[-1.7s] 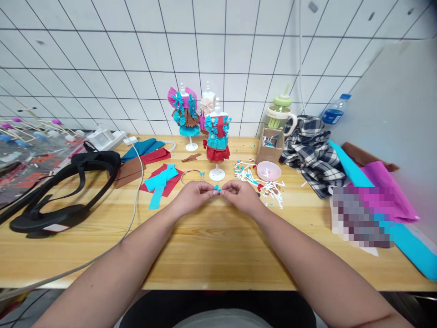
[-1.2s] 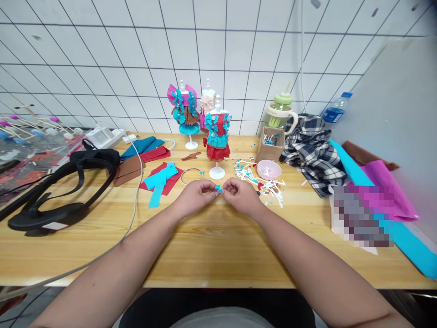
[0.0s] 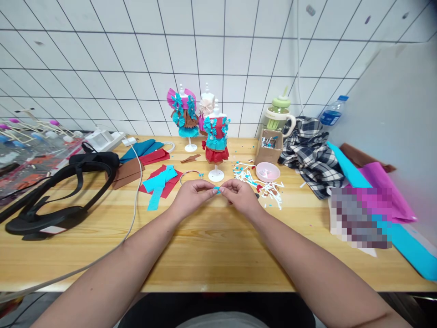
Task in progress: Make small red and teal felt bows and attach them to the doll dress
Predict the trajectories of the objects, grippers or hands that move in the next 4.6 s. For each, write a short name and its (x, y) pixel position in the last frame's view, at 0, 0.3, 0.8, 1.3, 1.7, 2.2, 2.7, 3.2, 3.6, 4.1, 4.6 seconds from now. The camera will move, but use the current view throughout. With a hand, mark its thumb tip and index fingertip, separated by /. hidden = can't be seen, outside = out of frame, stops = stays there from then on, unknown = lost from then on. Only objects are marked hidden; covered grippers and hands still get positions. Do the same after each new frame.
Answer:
right hand: (219, 189)/(221, 190) (218, 189)/(221, 191) (219, 189)/(221, 190) (220, 191)/(220, 190) (221, 187)/(222, 187) (221, 191)/(222, 192) (218, 191)/(220, 189) (217, 196)/(221, 195) stops

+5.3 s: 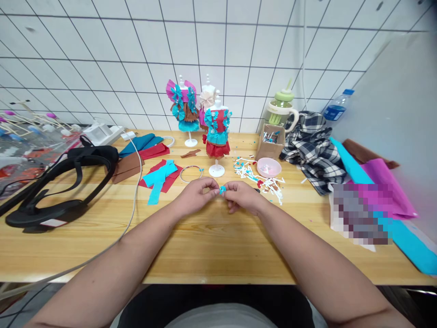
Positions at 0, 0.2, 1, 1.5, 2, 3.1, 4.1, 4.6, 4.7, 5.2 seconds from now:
small teal bow: (223, 190) (220, 185) (220, 184) (217, 187) (219, 186) (219, 179) (219, 181) stops
left hand: (220, 191)/(218, 194) (219, 187)/(217, 189) (217, 185)/(216, 186) (219, 184)/(216, 187) (218, 184)/(218, 185) (221, 182)/(220, 182) (221, 185)/(218, 185) (219, 188)/(218, 189) stops
right hand: (219, 196)/(224, 196) (220, 192)/(221, 180) (219, 189)/(220, 185) (218, 189)/(219, 182) (221, 186)/(222, 186) (221, 182)/(223, 184) (223, 180)/(225, 182) (221, 187)/(220, 185) stops

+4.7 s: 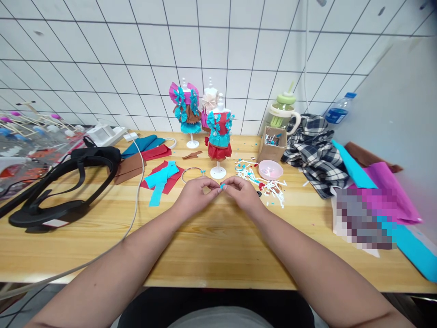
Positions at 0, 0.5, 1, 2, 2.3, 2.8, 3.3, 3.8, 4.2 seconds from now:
small teal bow: (222, 186) (220, 184) (219, 183) (232, 143) (233, 138) (221, 160) (221, 201) stops
left hand: (221, 189)/(220, 191) (223, 190)/(221, 192) (221, 185)/(218, 188) (223, 164)/(225, 170) (223, 163)/(224, 170) (223, 167)/(224, 174) (219, 171)/(220, 168) (215, 170)/(214, 165) (220, 167)/(223, 175)
right hand: (223, 187)/(223, 186) (221, 187)/(223, 186) (223, 182)/(223, 184) (233, 141)/(232, 146) (237, 138)/(235, 143) (227, 162)/(226, 163) (227, 200)/(222, 202) (234, 182)/(229, 180) (237, 146)/(235, 143)

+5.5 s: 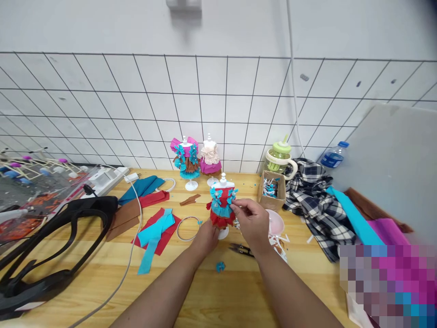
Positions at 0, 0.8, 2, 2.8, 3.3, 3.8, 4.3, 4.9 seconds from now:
thin white tape roll: (188, 229) (188, 229) (212, 238) (205, 244) (214, 252) (214, 255) (216, 258) (222, 256)
left hand: (221, 225)/(225, 226) (217, 220)/(220, 223) (213, 256)/(218, 250) (213, 260)/(221, 252) (216, 269)/(226, 260) (218, 271)/(226, 261) (208, 268)/(221, 262) (216, 269)/(226, 262)
right hand: (233, 205)/(232, 204) (234, 257)/(229, 255) (237, 247)/(233, 235) (221, 270)/(221, 252) (221, 265)/(220, 259) (219, 270)/(219, 261) (224, 269)/(219, 245) (228, 268)/(225, 243)

